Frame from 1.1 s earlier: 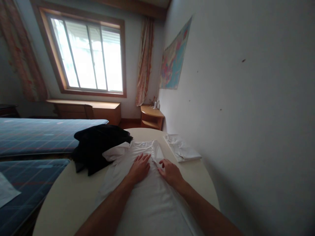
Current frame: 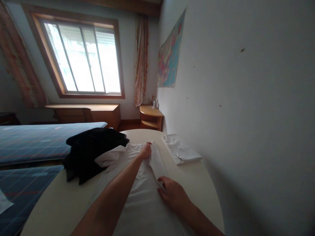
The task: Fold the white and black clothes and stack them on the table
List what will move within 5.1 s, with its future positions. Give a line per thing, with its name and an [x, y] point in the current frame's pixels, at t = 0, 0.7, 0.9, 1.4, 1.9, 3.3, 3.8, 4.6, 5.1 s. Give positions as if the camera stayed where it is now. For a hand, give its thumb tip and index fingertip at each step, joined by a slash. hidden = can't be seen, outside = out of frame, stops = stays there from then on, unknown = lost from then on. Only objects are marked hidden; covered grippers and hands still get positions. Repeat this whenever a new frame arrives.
white T-shirt: [142, 184] [142, 183] [142, 183] [139, 183] [137, 184] [135, 186] [138, 184] [150, 176] [151, 183]
right hand: [161, 189]/[158, 181] [161, 187]/[158, 181] [163, 188]/[159, 180] [156, 194]/[149, 182] [152, 193]/[148, 181] [143, 161]/[143, 162] [143, 168]/[144, 158] [153, 155]/[154, 149] [165, 165]/[165, 167]

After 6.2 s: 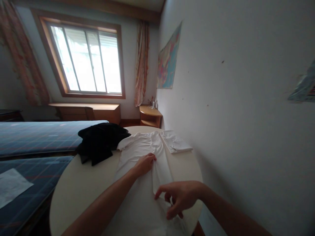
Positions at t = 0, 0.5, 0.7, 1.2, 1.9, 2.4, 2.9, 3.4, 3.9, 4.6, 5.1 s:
white T-shirt: [147, 178] [146, 177] [146, 175] [147, 175] [145, 173] [144, 173] [146, 173] [145, 170] [145, 167] [144, 163] [145, 164]
left hand: [152, 160]/[157, 160] [157, 173]/[159, 163] [158, 176]/[159, 163] [144, 163]/[144, 156] [124, 151]/[123, 144] [126, 151]/[121, 144] [124, 150]/[121, 142] [114, 148]/[113, 142] [120, 150]/[120, 139] [123, 150]/[121, 137] [129, 152]/[126, 141]
right hand: [169, 227]/[154, 200] [163, 225]/[156, 228] [156, 184]/[153, 185] [154, 164]/[155, 159] [151, 157]/[154, 150] [151, 149]/[153, 148] [150, 155]/[154, 150] [146, 152]/[152, 147] [133, 144]/[134, 141] [127, 134]/[127, 141] [136, 143]/[135, 142]

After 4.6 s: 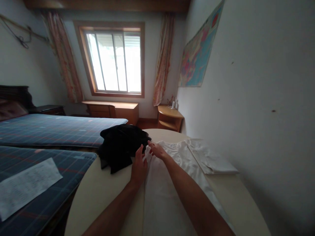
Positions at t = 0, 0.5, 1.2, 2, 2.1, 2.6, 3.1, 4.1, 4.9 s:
left hand: [144, 160]/[143, 145] [150, 164]/[147, 150] [145, 166]/[150, 165] [145, 166]/[149, 163] [146, 166]/[150, 163] [146, 164]/[149, 163] [146, 165]/[149, 163] [143, 165]/[148, 164] [146, 162]/[147, 163]
right hand: [149, 141]/[148, 148] [158, 153]/[157, 151] [164, 154]/[163, 153] [154, 142]/[157, 141] [153, 145]/[157, 142] [165, 159]/[161, 157] [172, 160]/[169, 156] [152, 144]/[148, 142] [152, 149]/[153, 145]

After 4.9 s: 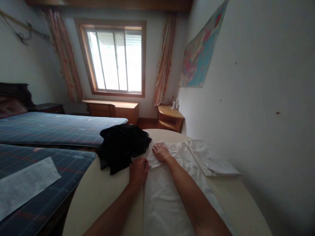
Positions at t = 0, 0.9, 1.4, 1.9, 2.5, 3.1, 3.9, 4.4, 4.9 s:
white T-shirt: [169, 183] [169, 184] [174, 186] [183, 190] [177, 187] [173, 181] [175, 186] stops
left hand: [146, 163]/[148, 164] [149, 164]/[148, 163] [157, 171]/[156, 165] [175, 195]/[178, 175] [168, 184]/[168, 172] [157, 190]/[154, 183] [164, 193]/[160, 192] [172, 231]/[174, 216] [165, 215]/[165, 214]
right hand: [152, 149]/[153, 146] [146, 159]/[149, 148] [159, 152]/[155, 146] [177, 156]/[172, 148] [167, 163]/[169, 155] [170, 153]/[168, 149] [176, 180]/[173, 171] [176, 180]/[173, 172] [172, 172]/[169, 163]

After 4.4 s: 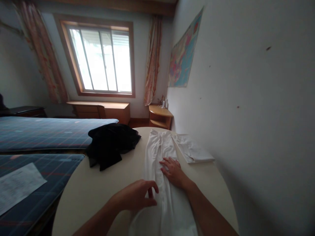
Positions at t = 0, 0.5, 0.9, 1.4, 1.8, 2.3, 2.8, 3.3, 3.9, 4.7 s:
white T-shirt: [161, 174] [161, 172] [161, 171] [162, 171] [163, 172] [162, 165] [163, 166] [159, 156] [162, 163] [163, 164]
left hand: [155, 206]/[158, 196] [150, 195]/[150, 195] [151, 193]/[150, 193] [157, 218]/[162, 200] [158, 193]/[163, 183] [157, 183]/[159, 169] [161, 193]/[162, 175] [158, 190]/[161, 174] [156, 199]/[162, 185] [162, 219]/[167, 186]
right hand: [162, 169]/[160, 163] [159, 162]/[157, 156] [157, 151]/[156, 150] [160, 157]/[159, 150] [164, 176]/[161, 166] [161, 166]/[160, 158] [159, 160]/[163, 152] [154, 151]/[158, 144] [169, 182]/[169, 170] [187, 206]/[183, 210]

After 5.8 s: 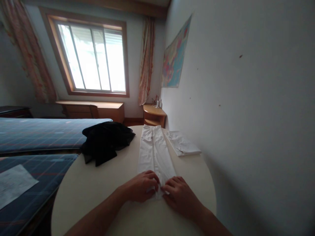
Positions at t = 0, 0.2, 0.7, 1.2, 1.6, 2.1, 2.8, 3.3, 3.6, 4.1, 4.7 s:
left hand: [152, 193]/[159, 194] [155, 191]/[161, 191] [154, 188]/[161, 182] [161, 188]/[163, 188] [163, 185]/[163, 187] [162, 175]/[163, 177] [170, 174]/[172, 175] [164, 183]/[165, 185] [161, 189]/[166, 192] [159, 198]/[166, 191] [156, 206]/[161, 205]
right hand: [166, 196]/[162, 193] [164, 191]/[163, 193] [167, 173]/[164, 172] [173, 172]/[172, 172] [174, 169]/[174, 171] [166, 198]/[168, 178] [186, 189]/[175, 178] [188, 196]/[177, 190] [185, 197]/[176, 192] [181, 199]/[178, 199] [165, 195]/[162, 192]

